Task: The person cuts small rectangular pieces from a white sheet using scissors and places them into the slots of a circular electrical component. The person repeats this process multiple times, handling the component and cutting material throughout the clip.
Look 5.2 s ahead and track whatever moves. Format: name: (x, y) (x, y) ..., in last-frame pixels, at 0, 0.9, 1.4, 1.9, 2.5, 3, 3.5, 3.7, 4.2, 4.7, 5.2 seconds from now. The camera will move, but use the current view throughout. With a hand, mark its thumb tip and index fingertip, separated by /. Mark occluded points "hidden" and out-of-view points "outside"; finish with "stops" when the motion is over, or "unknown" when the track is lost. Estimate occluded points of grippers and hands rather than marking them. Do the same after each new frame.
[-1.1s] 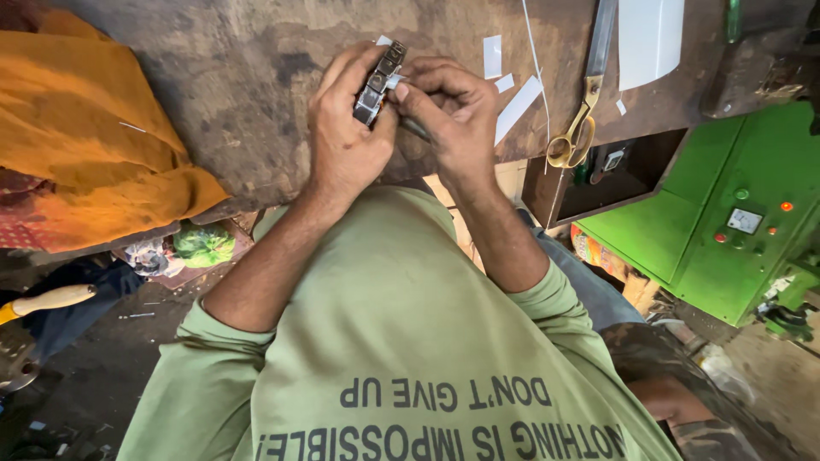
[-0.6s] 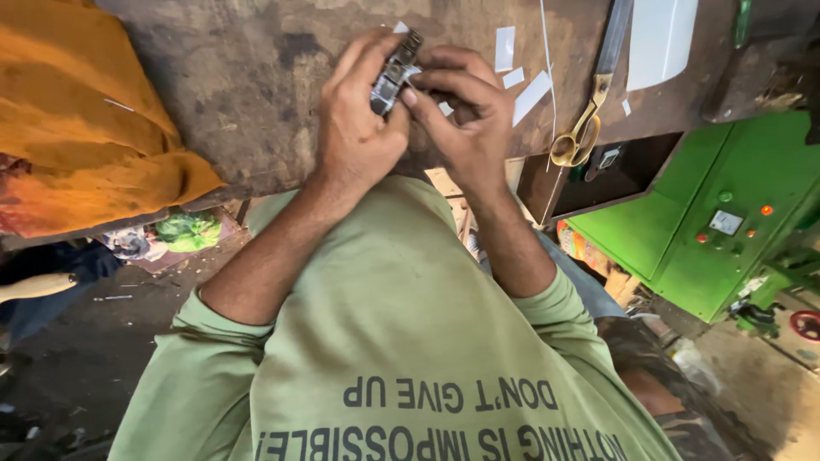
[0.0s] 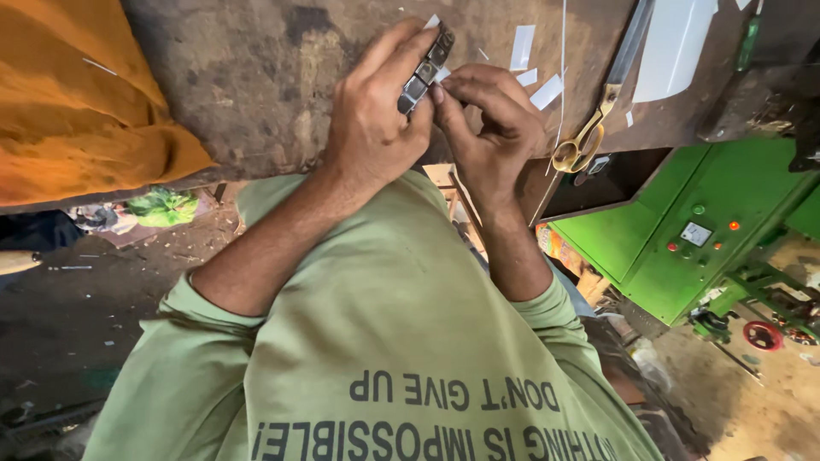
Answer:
round motor stator with shaft: (425, 70) (419, 84) (421, 89) (418, 86) (412, 62) (449, 133) (445, 90) (446, 88) (440, 81) (433, 76) (437, 88)
small white insulation piece: (466, 123) (466, 123) (466, 123) (466, 123) (466, 123) (470, 130) (473, 136) (470, 123) (460, 81) stops
small white insulation piece: (432, 22) outside outside outside outside (451, 12) (452, 32) (452, 40) (450, 43) (447, 42) (455, 51)
left hand: (418, 94)/(429, 31) (404, 117)/outside (406, 132)/outside (408, 128)/outside (409, 102)/outside (436, 154)/(440, 35) (455, 109)/(441, 70) (457, 107)/(443, 63) (442, 90)/(444, 60) (443, 82)/(439, 60) (450, 97)/(443, 71)
right hand: (436, 94)/(447, 82) (423, 103)/(445, 37) (424, 107)/(456, 30) (418, 102)/(466, 21) (452, 103)/outside (446, 140)/(468, 73) (467, 164)/(472, 140) (480, 171)/(470, 157) (460, 98)/(467, 91) (453, 77)/(460, 84) (466, 101)/(478, 81)

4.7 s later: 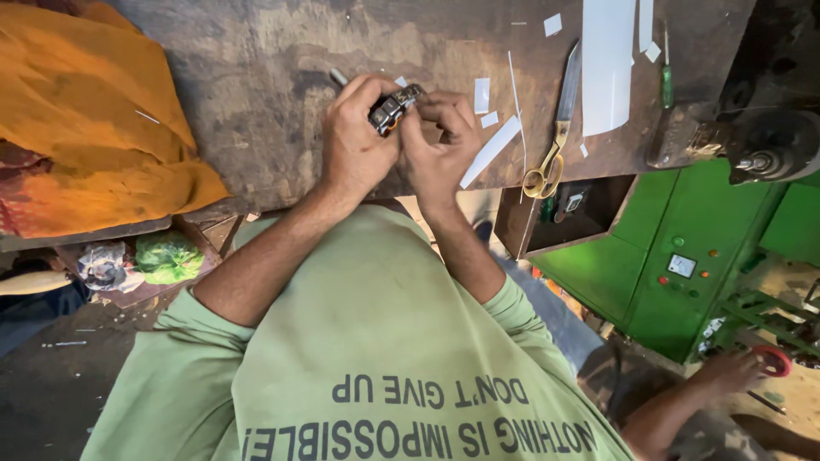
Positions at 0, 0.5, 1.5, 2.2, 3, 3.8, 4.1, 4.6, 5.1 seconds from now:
round motor stator with shaft: (395, 109) (398, 117) (395, 116) (394, 106) (397, 93) (388, 84) (374, 87) (372, 89) (412, 77)
small white insulation piece: (415, 114) (413, 114) (404, 116) hidden hidden (435, 121) (434, 117) (437, 98) (441, 118)
small white insulation piece: (401, 82) (407, 87) (396, 89) (389, 78) (387, 73) (375, 63) (363, 54) (363, 53) (414, 61)
left hand: (402, 111)/(396, 94) (408, 121)/(400, 101) (408, 117)/(394, 100) (402, 103)/(388, 85) (398, 98)/(383, 76) (380, 78)/(369, 59) (360, 68)/(357, 56) (359, 68)/(356, 57) (417, 97)/(407, 61)
right hand: (411, 111)/(417, 116) (422, 127)/(429, 112) (423, 113)/(429, 88) (420, 108)/(430, 77) (425, 105)/(434, 79) (423, 105)/(434, 70) (419, 105)/(429, 63) (421, 87)/(431, 56) (440, 95)/(452, 101)

